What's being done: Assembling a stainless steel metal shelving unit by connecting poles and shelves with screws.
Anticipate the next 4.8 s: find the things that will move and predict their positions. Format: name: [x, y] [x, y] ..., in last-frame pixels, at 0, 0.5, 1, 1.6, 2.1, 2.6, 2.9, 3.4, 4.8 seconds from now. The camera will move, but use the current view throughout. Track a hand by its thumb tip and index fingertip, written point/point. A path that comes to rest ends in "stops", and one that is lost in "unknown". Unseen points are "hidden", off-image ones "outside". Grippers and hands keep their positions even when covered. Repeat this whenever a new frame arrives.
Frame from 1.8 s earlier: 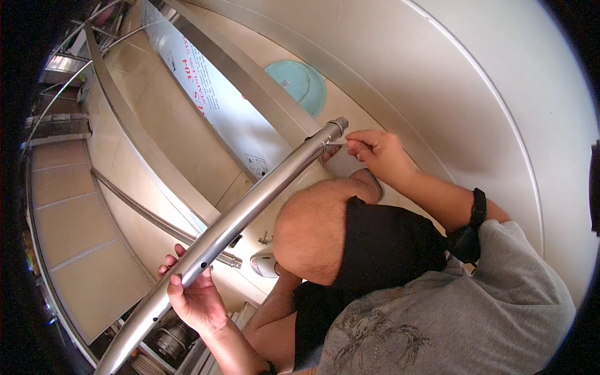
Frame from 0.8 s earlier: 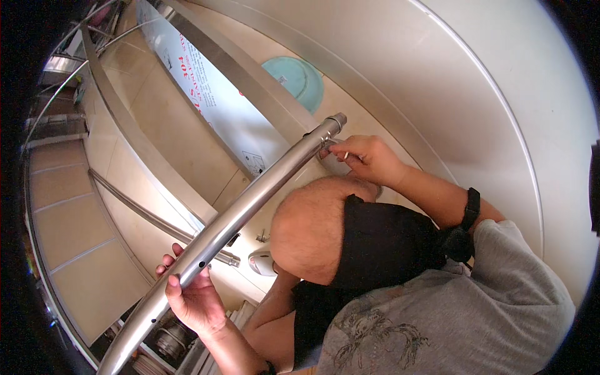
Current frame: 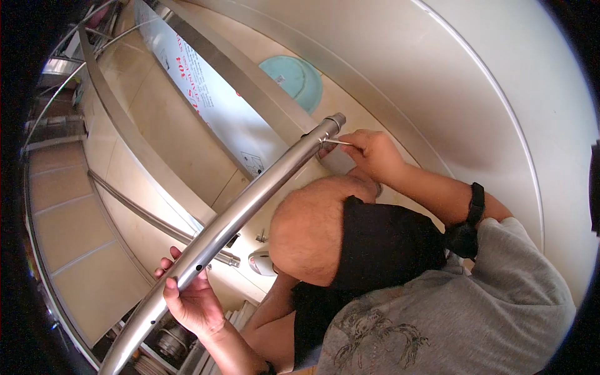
stainless steel pole with holes: [225, 226] [226, 227] [225, 228] [224, 228] [224, 226] [224, 227] [223, 226] [224, 231] [176, 285]
small hex key: [339, 142] [338, 145] [323, 144] [326, 142] [341, 145] [327, 140] hidden hidden hidden
left hand: [170, 284]/[161, 271] [170, 284]/[160, 272] [170, 285]/[160, 271] [170, 284]/[160, 270] [172, 283]/[160, 268] [170, 284]/[160, 270] [168, 284]/[158, 271] [170, 283]/[161, 269] [183, 287]/[169, 270]
right hand: [342, 152]/[341, 137] [335, 139]/[332, 146] [337, 150]/[341, 149] [325, 146]/[327, 151] [330, 136]/[332, 142] [331, 146]/[335, 147] [337, 139]/[338, 133] [316, 130]/[311, 135] [312, 133]/[304, 139]

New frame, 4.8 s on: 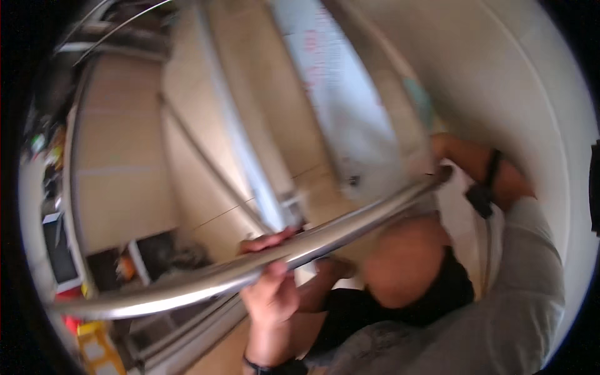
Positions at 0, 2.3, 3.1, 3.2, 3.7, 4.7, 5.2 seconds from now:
stainless steel pole with holes: [267, 262] [332, 225] [339, 225] [340, 224] [341, 238] [334, 241] [332, 246]
small hex key: hidden hidden [457, 141] [459, 147] [455, 156] [446, 175] [450, 181]
left hand: [278, 267]/[263, 243] [287, 255]/[269, 230] [285, 255]/[271, 229] [287, 256]/[273, 230] [302, 275]/[287, 251] [314, 292]/[293, 250] [299, 274]/[298, 252]
right hand: [417, 162]/[407, 163] [416, 163]/[409, 164] [443, 141]/[444, 144] [447, 147]/[448, 150] [442, 170]/[430, 182] [448, 162]/[446, 172] [452, 166]/[449, 176]

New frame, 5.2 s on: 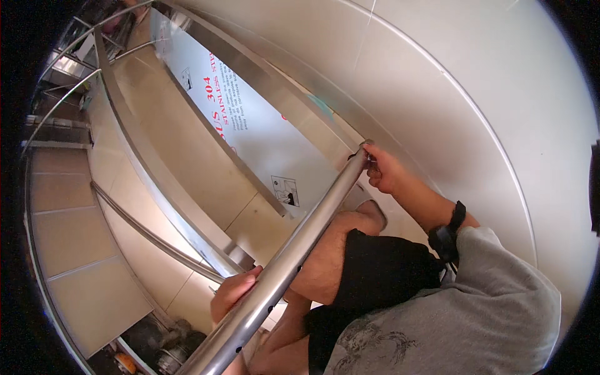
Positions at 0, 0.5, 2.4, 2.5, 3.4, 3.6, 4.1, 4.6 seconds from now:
stainless steel pole with holes: [283, 266] [290, 243] [193, 324] [201, 304] [266, 246] stops
small hex key: [371, 160] [375, 164] [354, 171] [353, 171] [363, 175] [362, 175] [359, 173] [356, 168]
left hand: [260, 301]/[248, 281] [278, 307]/[250, 286] [237, 294]/[216, 276] [226, 303]/[202, 282] [225, 301]/[204, 274] [226, 301]/[205, 274] [229, 301]/[207, 274] [223, 298]/[201, 272]
right hand: [366, 147]/[368, 157] [380, 170]/[375, 163] [370, 181]/[366, 177] [361, 180]/[357, 176] [360, 167]/[360, 170] [362, 164]/[360, 169] [359, 162]/[357, 167] [359, 175]/[362, 174]

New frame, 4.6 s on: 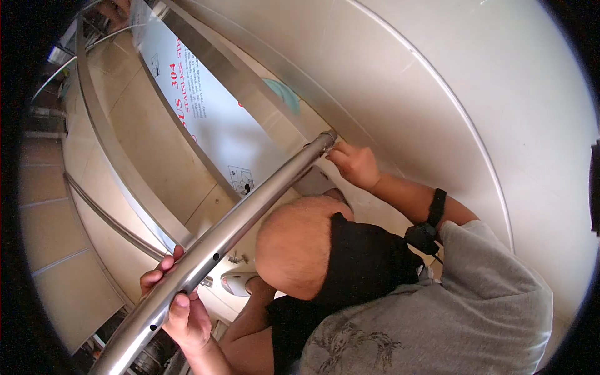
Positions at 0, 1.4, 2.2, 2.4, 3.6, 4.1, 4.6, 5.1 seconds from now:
stainless steel pole with holes: [223, 235] [223, 232] [225, 231] [227, 235] [225, 236] [235, 242] [214, 228] [201, 234]
left hand: [180, 299]/[157, 268] [180, 300]/[155, 269] [179, 300]/[154, 270] [190, 300]/[162, 270] [185, 300]/[158, 272] [209, 314]/[173, 286] [169, 292]/[150, 259] [152, 298]/[134, 269]
right hand: [331, 160]/[335, 159] [331, 148]/[330, 154] [326, 144]/[327, 147] [329, 149]/[328, 152] [321, 136]/[323, 153] [331, 127]/[327, 148] [314, 120]/[312, 121] [290, 135]/[287, 140]

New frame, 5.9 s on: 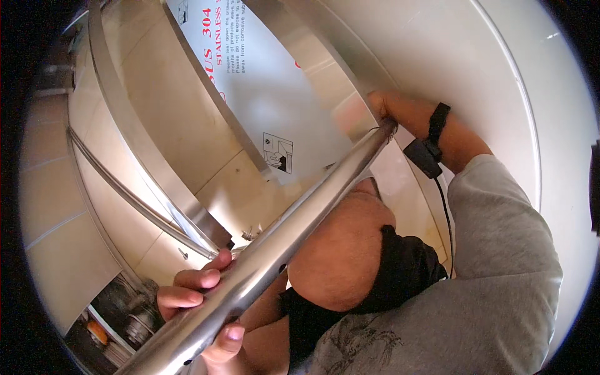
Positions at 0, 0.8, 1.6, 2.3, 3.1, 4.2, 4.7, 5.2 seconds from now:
stainless steel pole with holes: [270, 249] [261, 242] [257, 261] [253, 256] [255, 253] [259, 246] [258, 250] [163, 314]
small hex key: hidden hidden [392, 201] [398, 184] [395, 147] [384, 141] [384, 138] [390, 141]
left hand: [243, 339]/[193, 295] [216, 320]/[178, 276] [219, 317]/[188, 282] [215, 313]/[183, 276] [217, 314]/[181, 277] [212, 314]/[176, 273] [216, 316]/[179, 274] [228, 293]/[196, 266]

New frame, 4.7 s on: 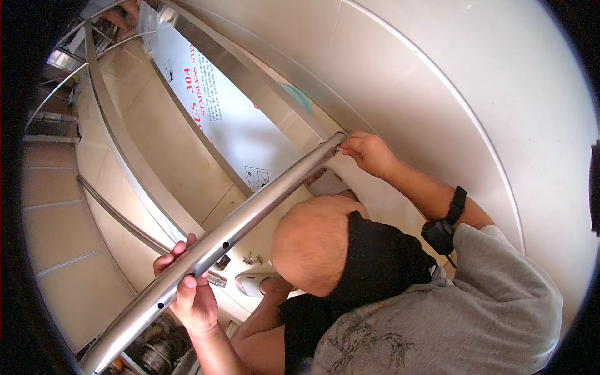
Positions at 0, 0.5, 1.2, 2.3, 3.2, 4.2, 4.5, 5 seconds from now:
stainless steel pole with holes: [222, 236] [155, 288] [189, 236] [218, 224] [218, 222] [217, 223] [218, 223] hidden
left hand: [187, 280]/[168, 254] [201, 269]/[180, 250] [175, 268]/[158, 243] [180, 267]/[163, 242] stops
right hand: [348, 150]/[346, 148] [355, 157]/[353, 153] [336, 140]/[332, 143] [341, 151]/[339, 152] [343, 145]/[340, 148] [339, 141]/[335, 144] [339, 143]/[338, 148] [344, 154]/[342, 148]

